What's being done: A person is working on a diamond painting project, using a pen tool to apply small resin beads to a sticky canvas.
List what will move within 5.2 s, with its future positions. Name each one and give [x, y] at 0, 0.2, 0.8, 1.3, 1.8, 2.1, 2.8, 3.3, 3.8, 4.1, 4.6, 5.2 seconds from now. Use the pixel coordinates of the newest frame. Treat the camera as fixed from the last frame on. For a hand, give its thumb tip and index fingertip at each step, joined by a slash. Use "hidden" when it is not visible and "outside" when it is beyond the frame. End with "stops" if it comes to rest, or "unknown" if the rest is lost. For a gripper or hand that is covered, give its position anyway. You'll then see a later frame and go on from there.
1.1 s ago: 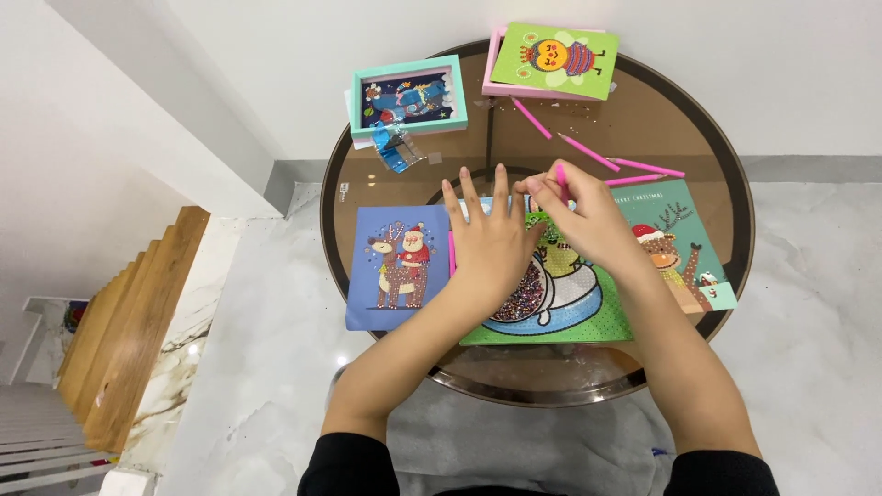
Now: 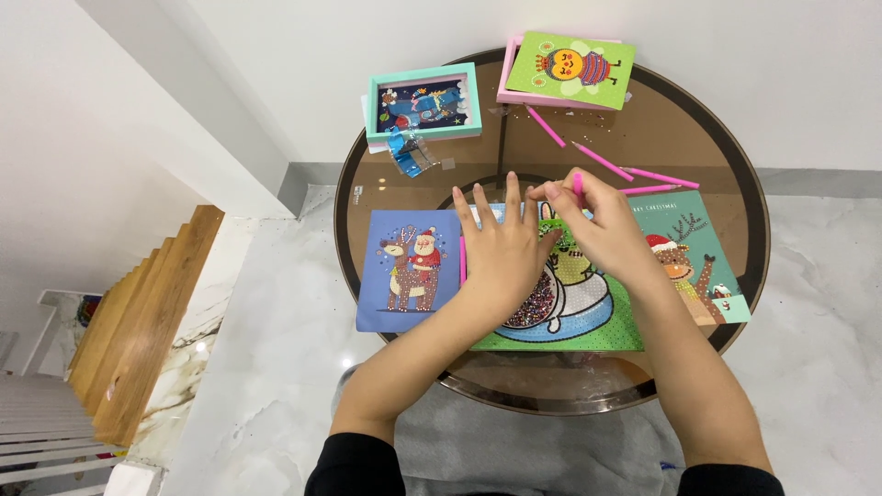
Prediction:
left hand: [561, 231]/[527, 195] [564, 233]/[535, 189] [569, 243]/[535, 189] [570, 242]/[535, 186] [569, 245]/[537, 188] [571, 247]/[542, 196] [568, 242]/[551, 194] [574, 236]/[547, 194] [582, 227]/[559, 180] [578, 231]/[555, 184] stops
right hand: [538, 185]/[559, 215] [557, 172]/[559, 203] [559, 171]/[556, 202] [549, 167]/[550, 204] [552, 176]/[564, 208] [540, 177]/[550, 209] [545, 182]/[558, 211] [538, 187]/[546, 212] [556, 172]/[554, 205] [553, 174]/[551, 210] stops

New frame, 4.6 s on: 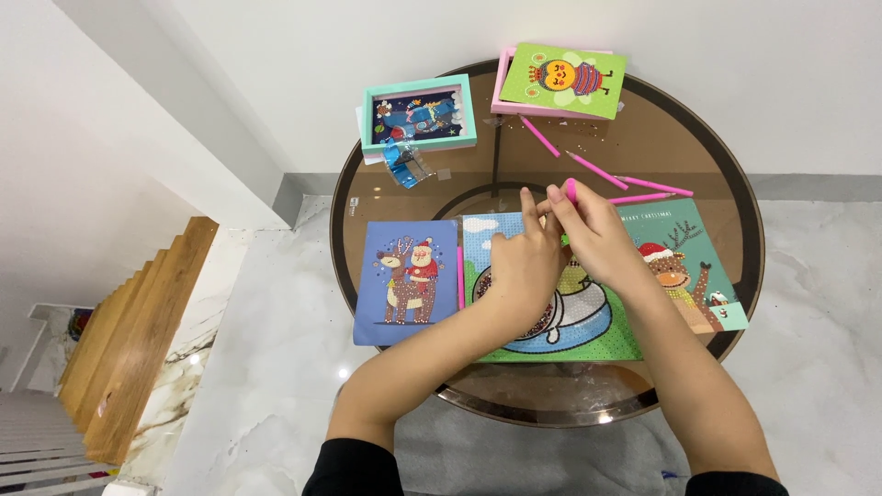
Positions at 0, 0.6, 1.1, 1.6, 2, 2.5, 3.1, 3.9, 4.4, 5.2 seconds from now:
pink diamond painting pen: [571, 201] [569, 203] [569, 202] [576, 200] [575, 199] [584, 195] [594, 192] [627, 177] [616, 182] [593, 201]
left hand: [575, 245]/[550, 202] [576, 245]/[550, 201] [575, 245]/[550, 203] [585, 250]/[544, 191] [583, 252]/[534, 200] [585, 247]/[542, 196] [592, 245]/[550, 197] [579, 199]/[571, 221] [473, 141]/[466, 210] [520, 259]/[518, 238]
right hand: [546, 190]/[541, 221] [546, 192]/[544, 222] [548, 192]/[545, 222] [551, 181]/[545, 204] [556, 178]/[551, 204] [569, 172]/[561, 196] [579, 165]/[568, 188] [628, 148]/[599, 168] [616, 158]/[609, 198] [582, 176]/[559, 198]

